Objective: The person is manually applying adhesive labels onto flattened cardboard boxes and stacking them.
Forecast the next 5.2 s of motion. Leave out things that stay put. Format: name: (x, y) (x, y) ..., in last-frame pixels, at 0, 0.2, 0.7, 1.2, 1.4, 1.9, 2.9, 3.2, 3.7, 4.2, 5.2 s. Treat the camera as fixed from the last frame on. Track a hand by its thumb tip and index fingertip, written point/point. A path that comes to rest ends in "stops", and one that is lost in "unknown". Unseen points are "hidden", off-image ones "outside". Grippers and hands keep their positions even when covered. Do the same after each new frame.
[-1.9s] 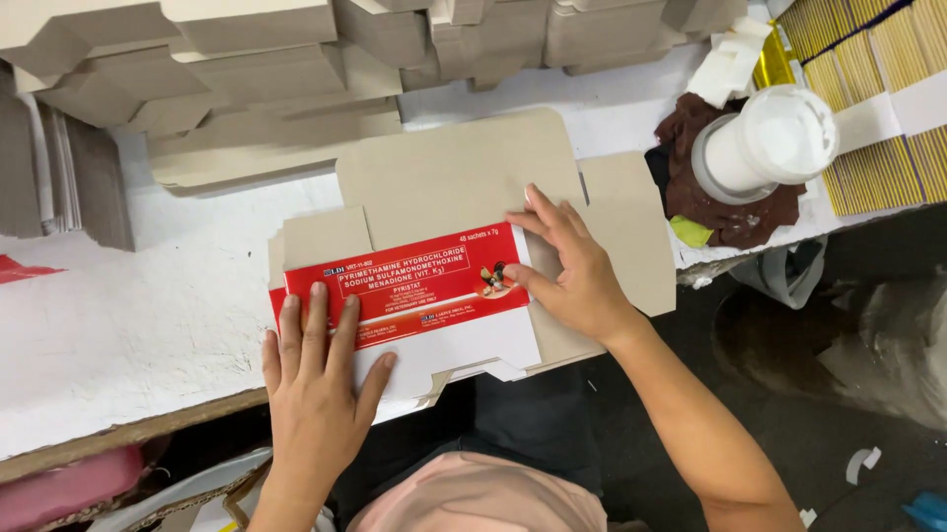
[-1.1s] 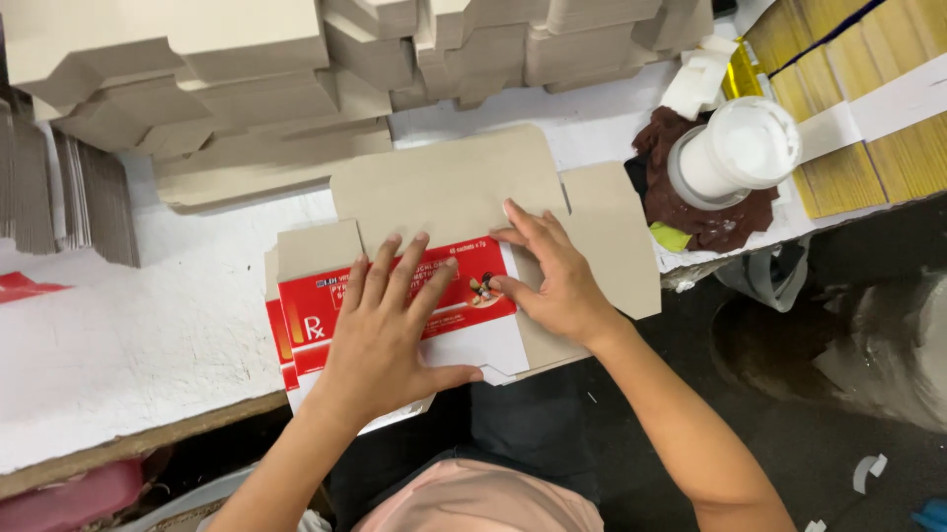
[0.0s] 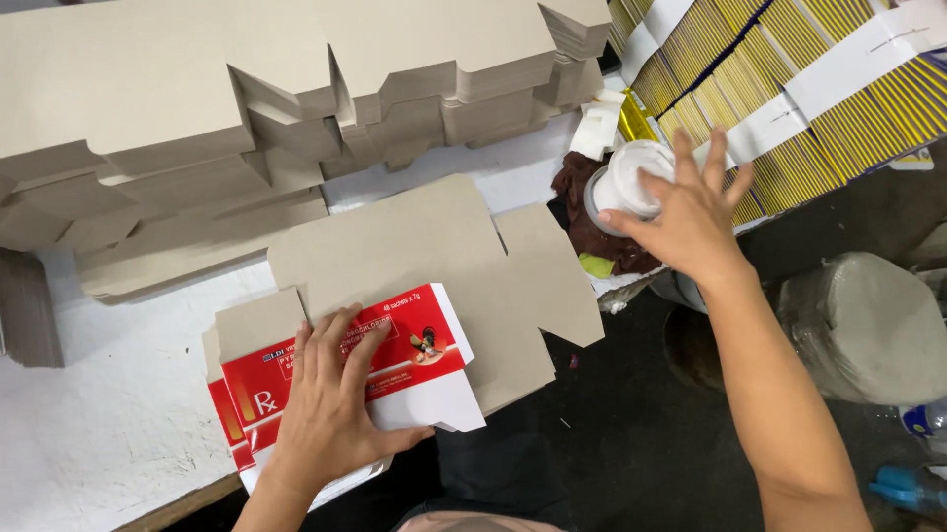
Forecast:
red-printed flat cardboard box: (400, 318) (402, 315) (389, 317) (390, 318) (389, 319) (376, 319) (365, 327) (366, 325) (367, 325) (373, 331) (360, 362)
red-printed flat cardboard box: (296, 52) (296, 52) (296, 52) (296, 52) (296, 52) (296, 52) (296, 52) (296, 52) (296, 52) (296, 52) (286, 31)
left hand: (434, 437)/(378, 324) (433, 433)/(384, 323) (428, 427)/(395, 329) (432, 433)/(397, 334) (432, 433)/(398, 334) (431, 430)/(398, 331) (321, 418)/(264, 369) (322, 420)/(266, 368) (322, 421)/(268, 368) (382, 401)/(355, 348) (497, 386)/(469, 326)
right hand: (608, 221)/(641, 185) (617, 220)/(646, 180) (535, 299)/(517, 274) (469, 306)/(451, 294) (468, 304)/(449, 291) (543, 322)/(532, 282) (480, 325)/(479, 265) (479, 325)/(478, 266) (475, 324)/(475, 262) (477, 325)/(475, 263) (155, 166)/outside

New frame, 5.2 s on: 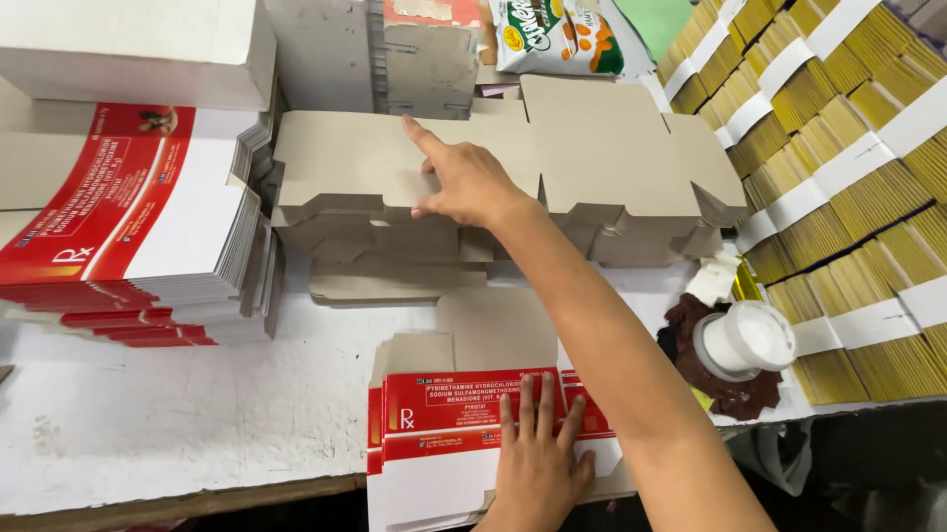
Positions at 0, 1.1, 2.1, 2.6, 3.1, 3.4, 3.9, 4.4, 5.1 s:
red-printed flat cardboard box: (481, 399) (497, 401) (597, 313) hidden hidden hidden hidden hidden hidden
red-printed flat cardboard box: (503, 155) (601, 161) (513, 385) (461, 413) (439, 411) (436, 409) (513, 387) stops
left hand: (591, 458)/(578, 395) (589, 458)/(573, 396) outside/(552, 502) (559, 460)/(563, 445) unknown
right hand: (416, 216)/(409, 114) (603, 214)/(597, 156) (581, 412)/(602, 358) (586, 405)/(608, 355) (582, 406)/(606, 353) (582, 406)/(608, 352) (593, 403)/(613, 353) (571, 412)/(615, 349) (568, 415)/(611, 348)

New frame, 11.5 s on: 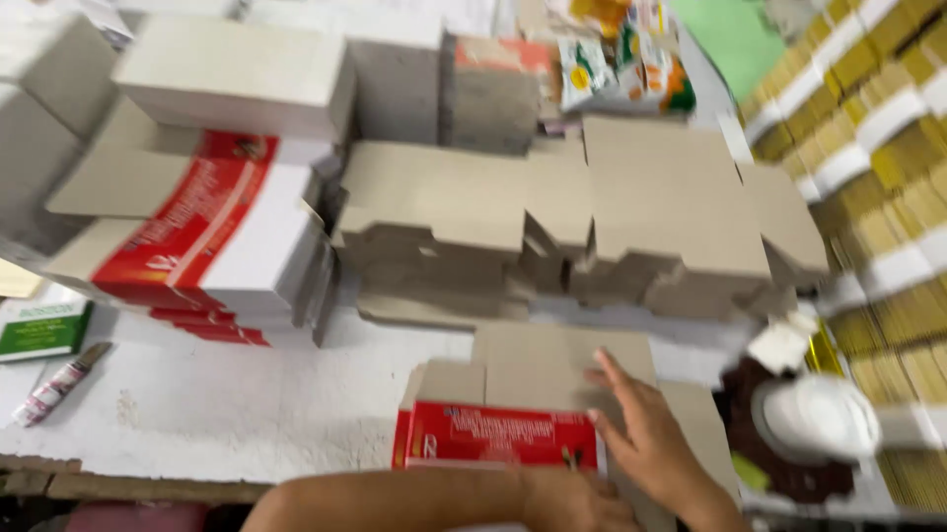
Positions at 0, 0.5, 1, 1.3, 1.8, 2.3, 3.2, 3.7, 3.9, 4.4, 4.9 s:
red-printed flat cardboard box: (547, 429) (565, 409) (558, 403) (557, 404) (562, 413) (569, 407) (561, 407) (564, 405) (564, 402) (561, 402) (547, 402)
right hand: (585, 409)/(592, 347) (604, 407)/(635, 339) (592, 419)/(631, 340) (587, 430)/(628, 342) (664, 413)/(722, 348) (792, 377)/(838, 344) (722, 441)/(712, 415) (628, 417)/(618, 402) (627, 414)/(615, 395) (708, 456)/(713, 417) (646, 438)/(670, 381)

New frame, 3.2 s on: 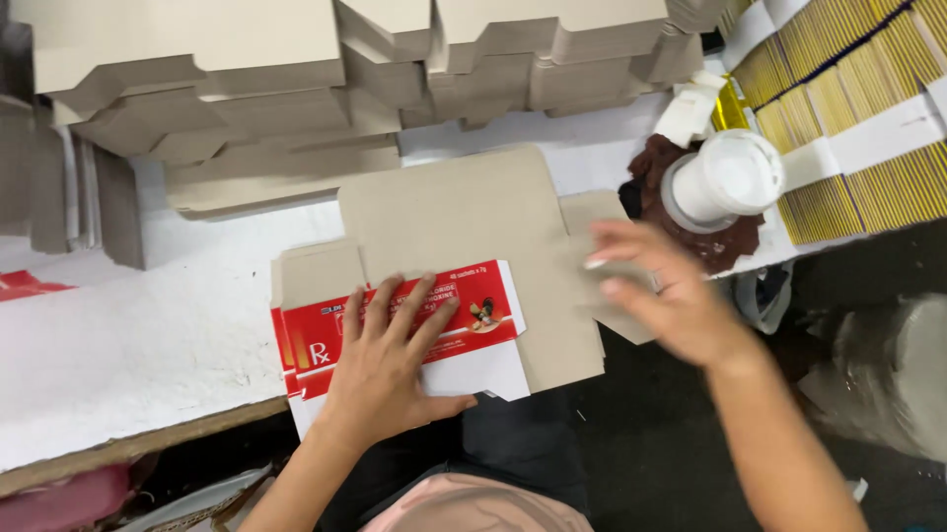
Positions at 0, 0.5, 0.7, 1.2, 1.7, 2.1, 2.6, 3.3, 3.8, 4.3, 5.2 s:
red-printed flat cardboard box: (451, 288) (449, 287) (449, 285) (448, 284) (432, 287) (428, 284) (431, 286) (429, 284) (432, 291) (426, 313) (355, 362)
red-printed flat cardboard box: (385, 15) (385, 15) (385, 15) (385, 15) (385, 15) (385, 15) (385, 15) (385, 15) (385, 15) (385, 15) (373, 232)
left hand: (471, 401)/(447, 297) (471, 403)/(445, 299) (472, 403)/(445, 299) (471, 402)/(447, 298) (469, 404)/(447, 297) (470, 402)/(447, 296) (470, 406)/(444, 297) (379, 389)/(327, 320) (458, 360)/(445, 300) (523, 350)/(507, 287) (515, 355)/(500, 323)
right hand: (614, 286)/(602, 263) (525, 287)/(512, 273) (523, 284)/(509, 268) (605, 308)/(606, 268) (543, 303)/(558, 237) (531, 310)/(544, 248) (530, 310)/(538, 246) (529, 310)/(538, 246) (529, 312)/(539, 248) (512, 174)/(520, 72) (505, 363)/(488, 329)

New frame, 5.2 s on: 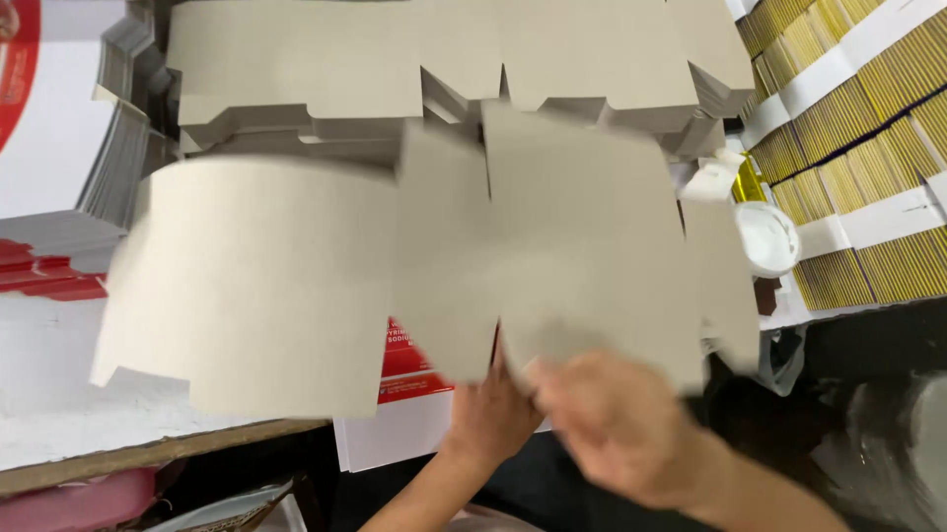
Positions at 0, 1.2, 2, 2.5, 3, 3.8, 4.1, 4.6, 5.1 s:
red-printed flat cardboard box: (407, 377) (364, 279) hidden hidden hidden hidden hidden hidden hidden
red-printed flat cardboard box: (451, 259) (462, 332) (490, 312) stops
left hand: (547, 385)/(533, 353) (429, 391)/(412, 371) (452, 401)/(395, 337) (451, 406)/(395, 340) (452, 404)/(398, 334) (508, 436)/(489, 314) (507, 428)/(486, 330) stops
right hand: (560, 387)/(553, 353) (497, 327)/(495, 265) (564, 271)/(559, 227) (539, 345)/(554, 274) (539, 363)/(557, 277) (580, 371)/(597, 282) (585, 327)/(565, 293) (577, 317)/(550, 296) (608, 389)/(575, 366)

